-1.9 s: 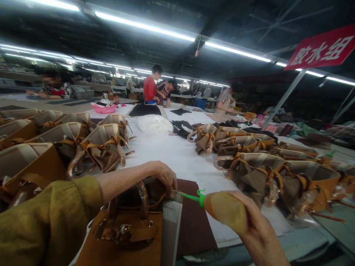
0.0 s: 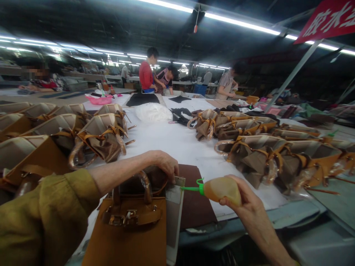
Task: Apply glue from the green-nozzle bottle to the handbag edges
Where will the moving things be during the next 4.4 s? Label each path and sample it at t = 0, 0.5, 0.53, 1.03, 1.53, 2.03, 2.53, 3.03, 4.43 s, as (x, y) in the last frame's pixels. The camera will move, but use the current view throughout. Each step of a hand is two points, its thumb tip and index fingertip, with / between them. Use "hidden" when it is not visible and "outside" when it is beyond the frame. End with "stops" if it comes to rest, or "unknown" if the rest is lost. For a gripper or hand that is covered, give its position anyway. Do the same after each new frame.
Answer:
glue bottle with green nozzle: (220, 190) (222, 216) (222, 217) (220, 241) (225, 208) (223, 241) (224, 248) (221, 203) (201, 188)
tan handbag with olive lining: (135, 217) (135, 221) (135, 221) (136, 222) (136, 222) (136, 223) (136, 224) (141, 184) (139, 192)
left hand: (173, 184)/(172, 185) (173, 184)/(172, 185) (173, 184)/(172, 185) (173, 185)/(172, 186) (174, 186)/(173, 186) (174, 185)/(172, 187) (174, 183)/(169, 183) (173, 165)/(171, 163) (165, 178)/(167, 175)
right hand: (223, 197)/(226, 181) (224, 224)/(224, 202) (224, 225)/(225, 203) (221, 251)/(221, 224) (227, 217)/(234, 198) (223, 254)/(225, 225) (227, 257)/(229, 228) (223, 208)/(227, 193) (201, 190)/(204, 180)

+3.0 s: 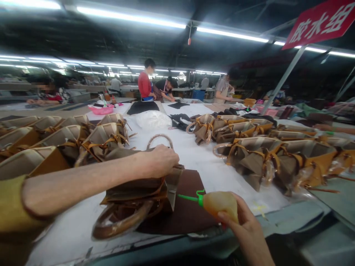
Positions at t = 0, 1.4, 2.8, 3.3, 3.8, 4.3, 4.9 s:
glue bottle with green nozzle: (219, 205) (200, 192) (200, 196) (201, 203) (202, 212) stops
tan handbag with olive lining: (141, 188) (140, 197) (141, 202) (139, 210) stops
left hand: (171, 170)/(169, 168) (165, 183)/(166, 180) (165, 187)/(166, 185) (160, 200)/(166, 195) (160, 201)/(166, 196) (160, 209)/(167, 199) (159, 209)/(166, 200)
right hand: (219, 209)/(224, 195) (199, 193)/(203, 184) (200, 199)/(205, 188) (201, 205)/(203, 195) (203, 213)/(203, 203) (202, 215)/(207, 202) (202, 214)/(205, 204)

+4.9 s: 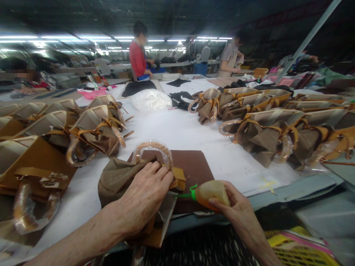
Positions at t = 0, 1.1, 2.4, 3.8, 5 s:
glue bottle with green nozzle: (211, 195) (209, 196) (218, 214) (220, 226) (222, 238)
right hand: (210, 197)/(212, 186) (208, 199)/(213, 188) (217, 215)/(217, 201) (219, 223)/(215, 217) (223, 237)/(223, 219)

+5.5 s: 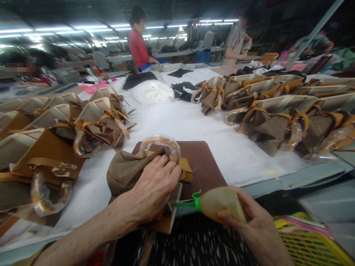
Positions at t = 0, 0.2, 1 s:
glue bottle with green nozzle: (220, 205) (217, 195) (218, 202)
left hand: (170, 188)/(177, 180) (170, 186)/(176, 179) (172, 179)/(177, 177)
right hand: (219, 209)/(222, 193) (216, 198)/(220, 185) (218, 203)/(221, 190)

